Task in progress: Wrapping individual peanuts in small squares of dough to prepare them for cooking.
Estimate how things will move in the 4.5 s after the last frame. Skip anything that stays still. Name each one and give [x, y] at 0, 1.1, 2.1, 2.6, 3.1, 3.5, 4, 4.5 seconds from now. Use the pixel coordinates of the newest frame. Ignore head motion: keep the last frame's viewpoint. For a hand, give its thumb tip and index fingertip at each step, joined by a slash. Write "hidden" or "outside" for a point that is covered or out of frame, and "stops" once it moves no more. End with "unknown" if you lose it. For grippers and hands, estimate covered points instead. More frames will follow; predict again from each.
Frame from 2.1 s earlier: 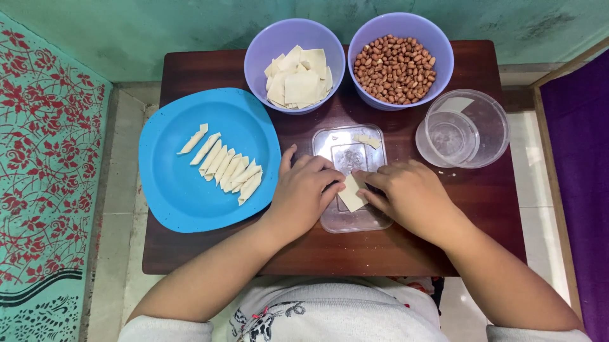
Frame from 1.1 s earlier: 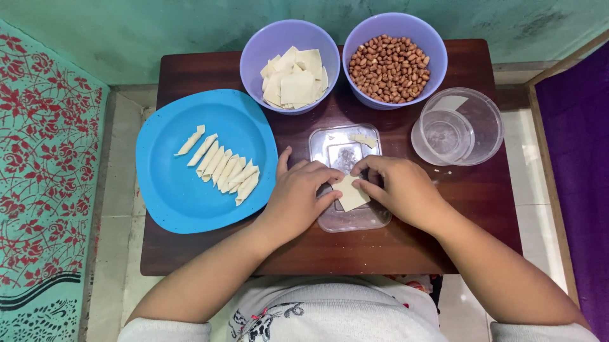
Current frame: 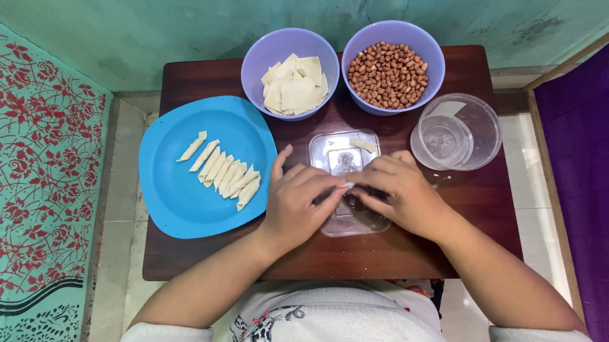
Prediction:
left hand: [344, 188]/[343, 183] [344, 199]/[347, 195] [345, 197]/[342, 184] [346, 197]/[341, 183] [371, 83]/[366, 89] [365, 61]/[365, 68] [372, 59]/[369, 64] [354, 197]/[356, 191]
right hand: [358, 194]/[345, 179] [367, 186]/[354, 180] [361, 204]/[361, 187] [361, 194]/[360, 189] [412, 75]/[405, 68] [386, 67]/[389, 67] [392, 70]/[393, 61] [370, 208]/[371, 197]

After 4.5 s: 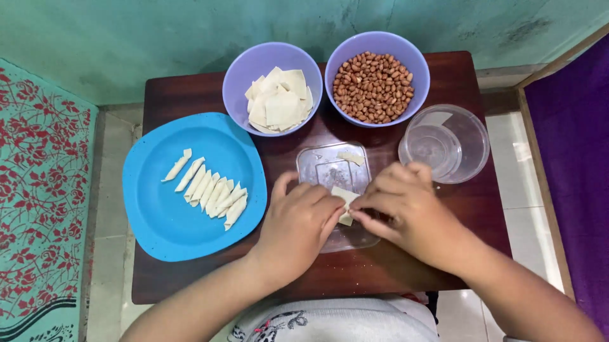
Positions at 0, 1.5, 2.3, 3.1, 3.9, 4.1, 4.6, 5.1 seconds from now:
left hand: [340, 211]/[341, 204] [336, 221]/[334, 216] [339, 218]/[336, 219] [338, 219]/[339, 217] [338, 225]/[338, 214] [338, 218]/[336, 215] [338, 217]/[335, 214] [338, 210]/[330, 207]
right hand: [356, 220]/[357, 209] [349, 222]/[351, 218] [352, 223]/[355, 218] [345, 227]/[356, 224] [344, 217]/[350, 215] [344, 222]/[347, 213] [349, 215]/[348, 211] [348, 211]/[349, 207]

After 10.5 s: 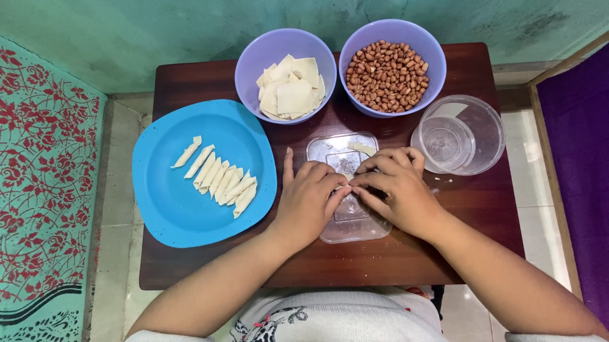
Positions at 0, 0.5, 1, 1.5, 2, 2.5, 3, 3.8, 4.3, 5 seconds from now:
right hand: [357, 192]/[355, 184] [356, 191]/[356, 182] [356, 191]/[354, 183] [358, 187]/[354, 179] [418, 140]/[443, 149] [412, 146]/[440, 153] [371, 192]/[358, 180] [358, 193]/[351, 181] [353, 184]/[350, 177] [351, 182]/[352, 173]

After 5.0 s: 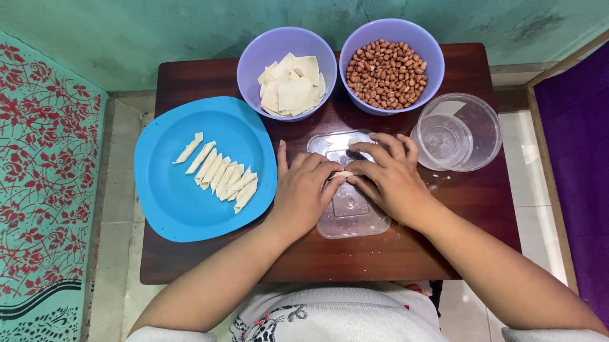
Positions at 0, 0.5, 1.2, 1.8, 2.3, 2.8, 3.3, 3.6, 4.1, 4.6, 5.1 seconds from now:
pale dough square wrapper: [344, 175] [354, 178] [355, 182] [356, 181] [353, 186] [350, 196] [349, 192] [333, 199] [253, 202] [225, 186] [223, 178]
left hand: [344, 178]/[338, 170] [350, 183]/[350, 174] [348, 185]/[353, 178] [350, 186]/[352, 178] [347, 189]/[351, 177] [341, 197]/[345, 188] [347, 211]/[346, 183] [326, 211]/[333, 183] [250, 208]/[247, 174] [221, 192]/[208, 167] [222, 187]/[216, 170]
right hand: [351, 178]/[352, 169] [353, 182]/[350, 177] [357, 182]/[352, 180] [358, 188]/[357, 174] [358, 195]/[356, 193] [356, 202]/[354, 198] [358, 198]/[360, 193] [338, 203]/[338, 199] [262, 209]/[254, 210] [229, 192]/[227, 185] [230, 179]/[231, 172]

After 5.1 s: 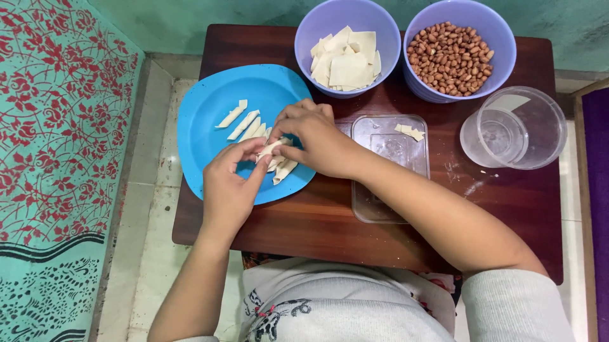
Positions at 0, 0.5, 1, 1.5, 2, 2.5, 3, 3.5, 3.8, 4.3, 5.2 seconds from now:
pale dough square wrapper: [347, 70] [347, 70] [347, 70] [347, 70] [347, 70] [345, 77] [343, 75] [357, 60] [380, 150] [387, 177] [387, 178]
left hand: [270, 159]/[266, 140] [272, 157]/[271, 155] [266, 157]/[268, 156] [263, 155]/[262, 153] [268, 161]/[265, 157] [336, 71]/[334, 57] [334, 73]/[333, 57] [361, 63]/[360, 54] [373, 156]/[378, 126] [386, 178]/[396, 154] [384, 170]/[387, 157]
right hand: [277, 152]/[277, 145] [278, 153]/[277, 151] [282, 150]/[280, 150] [285, 148]/[280, 147] [299, 142]/[288, 133] [365, 69]/[368, 56] [361, 70]/[372, 57] [367, 71]/[365, 59] [396, 153]/[385, 137] [410, 181]/[400, 157] [415, 173]/[404, 160]

